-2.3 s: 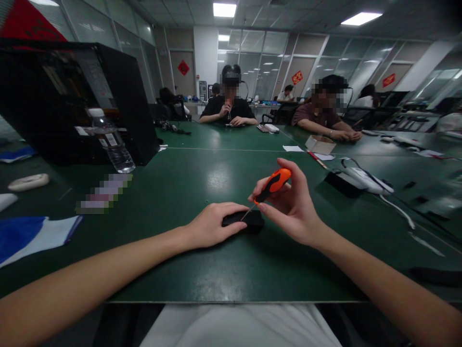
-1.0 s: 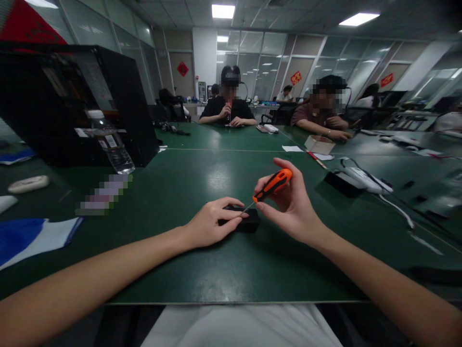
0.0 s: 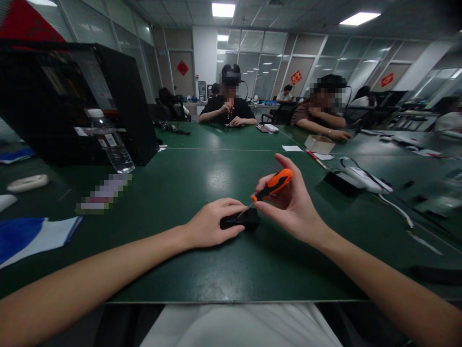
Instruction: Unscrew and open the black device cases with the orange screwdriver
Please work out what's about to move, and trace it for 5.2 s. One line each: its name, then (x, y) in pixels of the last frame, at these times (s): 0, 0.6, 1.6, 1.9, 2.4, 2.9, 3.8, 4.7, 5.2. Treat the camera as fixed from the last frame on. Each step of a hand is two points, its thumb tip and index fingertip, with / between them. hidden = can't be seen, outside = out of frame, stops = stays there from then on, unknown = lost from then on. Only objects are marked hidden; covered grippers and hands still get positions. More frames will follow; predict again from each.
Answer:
orange and black screwdriver: (270, 189) (279, 177) (261, 189) (260, 191) (261, 186) (260, 191) (261, 199) (252, 205) (247, 204)
black case with green circuit board: (241, 220) (228, 215) stops
flat black case lid: (242, 215) (228, 211) stops
left hand: (243, 229)/(251, 212) (235, 222)/(235, 207) (236, 221)/(235, 208) (236, 221)/(235, 208) (236, 220)/(235, 208) (236, 221)/(236, 208) (236, 220)/(236, 208) (235, 216)/(234, 204) (228, 223)/(235, 204)
right hand: (257, 205)/(274, 156) (264, 189)/(284, 152) (253, 191)/(262, 178) (251, 192)/(261, 179) (251, 193)/(263, 174) (248, 196)/(257, 187) (257, 200)/(265, 203) (250, 209)/(253, 205) (248, 210)/(245, 206)

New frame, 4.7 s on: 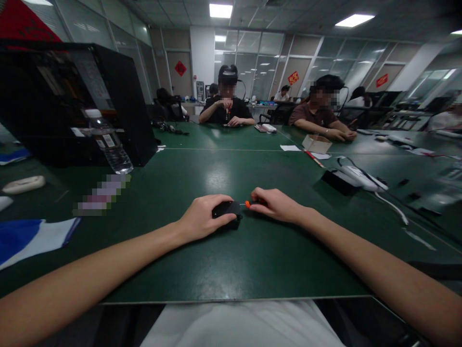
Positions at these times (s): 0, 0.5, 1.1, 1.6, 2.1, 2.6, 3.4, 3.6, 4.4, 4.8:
orange and black screwdriver: (250, 204) (246, 203) (244, 202) (241, 202) (247, 202) (249, 200) (242, 197) stops
left hand: (234, 216)/(233, 204) (227, 222)/(234, 204) (217, 220)/(219, 207) (220, 221)/(221, 207) (220, 222)/(222, 207) (220, 222)/(222, 207) (220, 220)/(221, 207) (220, 220)/(221, 207) (214, 198)/(216, 205) (212, 196)/(209, 209)
right hand: (249, 208)/(252, 204) (247, 209)/(244, 205) (244, 209)/(239, 205) (244, 210)/(236, 206) (249, 207)/(245, 204) (250, 203)/(248, 201) (246, 221)/(237, 203) (243, 225)/(233, 210) (246, 203)/(239, 204) (243, 203)/(237, 204)

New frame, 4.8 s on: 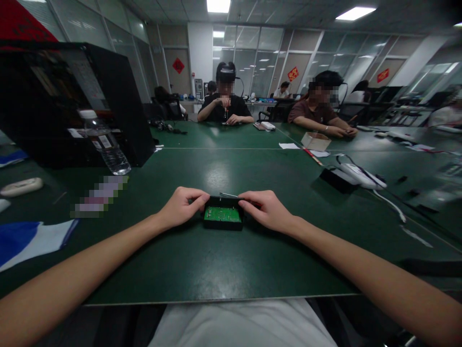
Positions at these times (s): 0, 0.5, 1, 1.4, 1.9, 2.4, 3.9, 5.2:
left hand: (209, 197)/(207, 210) (209, 198)/(202, 212) (213, 228)/(219, 209) (216, 226)/(220, 209) (216, 227)/(220, 209) (216, 226)/(221, 206) stops
right hand: (240, 203)/(234, 204) (241, 204)/(236, 203) (241, 205)/(240, 210) (241, 205)/(244, 213) (241, 205)/(249, 214) (244, 198)/(245, 208) (241, 204)/(251, 216) (240, 204)/(236, 207)

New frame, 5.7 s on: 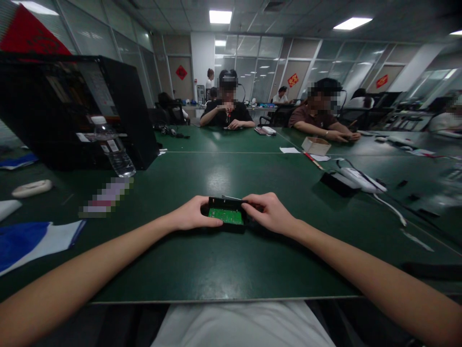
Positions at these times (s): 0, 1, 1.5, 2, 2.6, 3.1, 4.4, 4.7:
black case with green circuit board: (226, 220) (223, 222) (327, 209) (354, 216) (384, 224) stops
flat black case lid: (226, 203) (219, 195) (223, 208) (230, 215) (254, 214) (385, 207) stops
left hand: (223, 226)/(230, 210) (213, 190)/(215, 197) (217, 201)/(217, 198) (221, 209)/(225, 208) (225, 228)/(234, 210) (226, 225)/(233, 218) (227, 227)/(232, 223) (227, 227)/(233, 223)
right hand: (243, 206)/(239, 209) (224, 235)/(216, 212) (328, 217)/(322, 204) (333, 199)/(334, 196) (263, 219)/(258, 211) (384, 209)/(378, 207) (371, 206)/(368, 205) (370, 206)/(367, 198)

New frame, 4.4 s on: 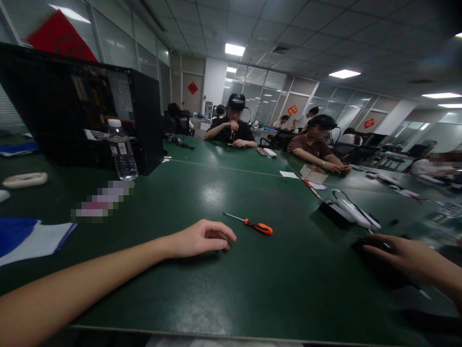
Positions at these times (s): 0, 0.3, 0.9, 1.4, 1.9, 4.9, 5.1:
flat black case lid: (381, 249) (382, 246) (379, 249) (387, 257) stops
black device case: (336, 216) (336, 216) (336, 216) (336, 216) (336, 216) (309, 208) (276, 204)
right hand: (368, 241)/(364, 240) (367, 241)/(363, 232) (358, 240)/(360, 239) (378, 223)/(376, 230) (354, 226)/(362, 237) (300, 203)/(307, 201) (274, 210)/(277, 204)

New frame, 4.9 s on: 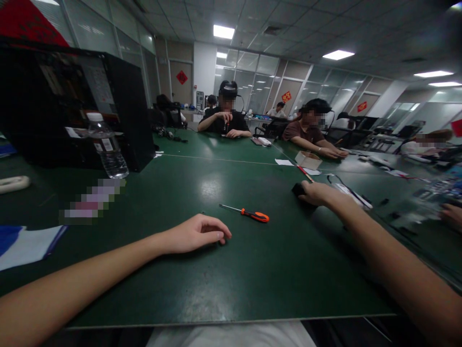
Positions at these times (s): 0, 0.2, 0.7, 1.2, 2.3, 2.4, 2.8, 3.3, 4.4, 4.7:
orange and black screwdriver: (250, 215) (250, 215) (250, 215) (250, 215) (281, 192) (279, 192) (273, 192) (260, 190) stops
black device case: (305, 194) (272, 192) (228, 219) (229, 220) (234, 230) stops
left hand: (228, 239)/(230, 240) (227, 237)/(231, 239) (219, 219)/(223, 203) (223, 230)/(224, 214) (224, 239)/(229, 221) stops
right hand: (295, 190)/(302, 187) (271, 198)/(273, 192) (234, 239)/(224, 216) (237, 241)/(231, 205) (288, 191)/(293, 171) (285, 192)/(291, 173) (266, 208)/(279, 172) (247, 205)/(258, 167) (250, 207)/(262, 167) (254, 202)/(266, 165)

